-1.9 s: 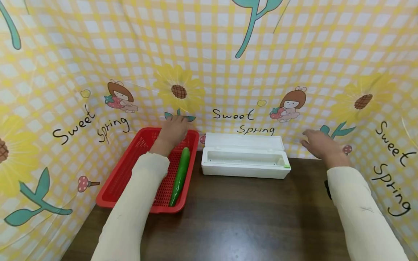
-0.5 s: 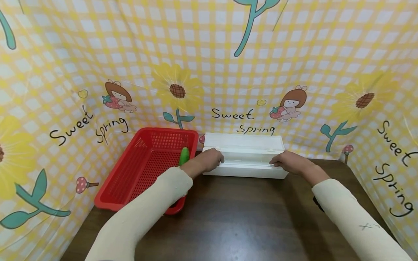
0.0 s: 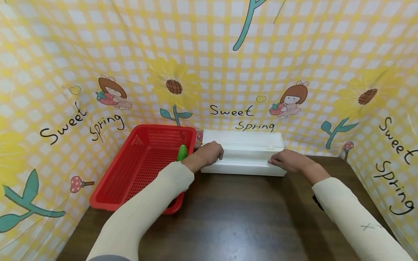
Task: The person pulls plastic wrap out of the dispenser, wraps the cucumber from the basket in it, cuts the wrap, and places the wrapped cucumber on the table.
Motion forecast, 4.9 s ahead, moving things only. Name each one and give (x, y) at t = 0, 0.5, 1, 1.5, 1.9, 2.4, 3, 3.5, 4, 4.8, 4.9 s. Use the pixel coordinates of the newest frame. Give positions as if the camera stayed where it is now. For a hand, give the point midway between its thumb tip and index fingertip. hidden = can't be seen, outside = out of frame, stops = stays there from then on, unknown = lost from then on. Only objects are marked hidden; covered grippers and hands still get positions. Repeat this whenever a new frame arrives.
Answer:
right hand: (263, 165) (260, 165) (260, 165) (260, 165) (259, 163) (259, 161) (267, 157) (266, 157) (265, 157) (270, 157) (270, 157)

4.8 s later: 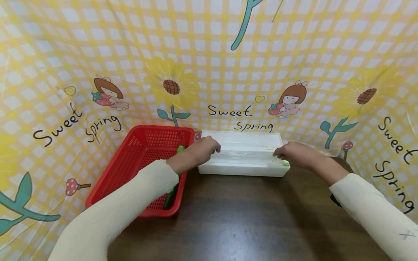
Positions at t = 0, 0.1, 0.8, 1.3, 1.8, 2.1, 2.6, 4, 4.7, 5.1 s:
clear plastic wrap sheet: (246, 155) (246, 155) (247, 155) (248, 155) (249, 153) (250, 153) (250, 158) (247, 197) (244, 202) (244, 203)
left hand: (210, 152) (210, 152) (210, 152) (208, 151) (206, 147) (206, 148) (204, 158) (206, 235) (202, 237) (203, 237)
right hand: (269, 158) (269, 158) (274, 158) (277, 160) (281, 157) (285, 158) (289, 164) (287, 235) (272, 248) (269, 246)

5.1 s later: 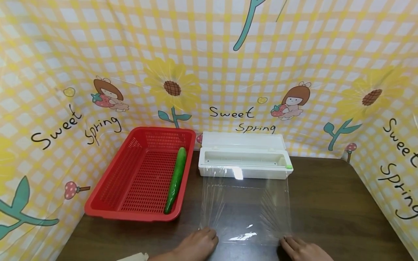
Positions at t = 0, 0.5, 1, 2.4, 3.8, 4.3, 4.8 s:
left hand: (204, 241) (211, 255) (206, 260) (198, 255) (166, 172) (168, 159) unknown

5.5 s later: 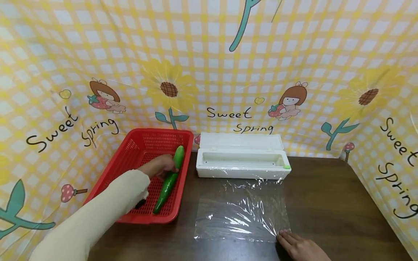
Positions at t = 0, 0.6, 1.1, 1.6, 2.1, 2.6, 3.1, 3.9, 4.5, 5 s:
green cucumber: (170, 180) (167, 171) (165, 170) (165, 166) (167, 161) (180, 156) (200, 161) (229, 178) (245, 198) (250, 212)
left hand: (170, 169) (165, 160) (163, 158) (162, 152) (165, 149) (177, 145) (197, 153) (227, 171) (247, 193) (251, 210)

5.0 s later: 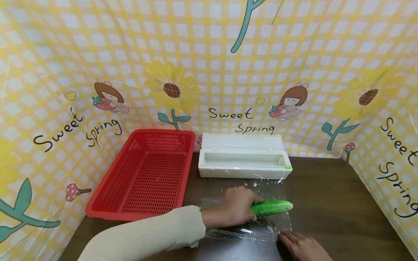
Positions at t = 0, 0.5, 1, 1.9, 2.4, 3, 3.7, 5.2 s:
green cucumber: (251, 210) (251, 219) (251, 221) stops
clear plastic wrap sheet: (244, 208) (244, 208) (245, 202) stops
left hand: (253, 209) (253, 219) (253, 222) (251, 222) (245, 212) (226, 231) (232, 231) (229, 226)
right hand: (271, 246) (270, 243) (274, 233) (270, 221) (271, 223) stops

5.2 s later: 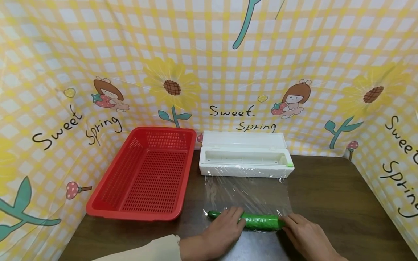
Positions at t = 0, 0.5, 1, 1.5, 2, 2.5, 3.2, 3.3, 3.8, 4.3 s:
green cucumber: (250, 221) (250, 219) (249, 217) (249, 215) (249, 214) (248, 214) (246, 213) stops
left hand: (230, 225) (225, 219) (228, 214) (232, 210) (231, 207) (232, 207) (216, 207) (216, 207) (219, 212) (213, 206)
right hand: (273, 223) (274, 223) (273, 217) (272, 208) (255, 216) (256, 214) (256, 212) stops

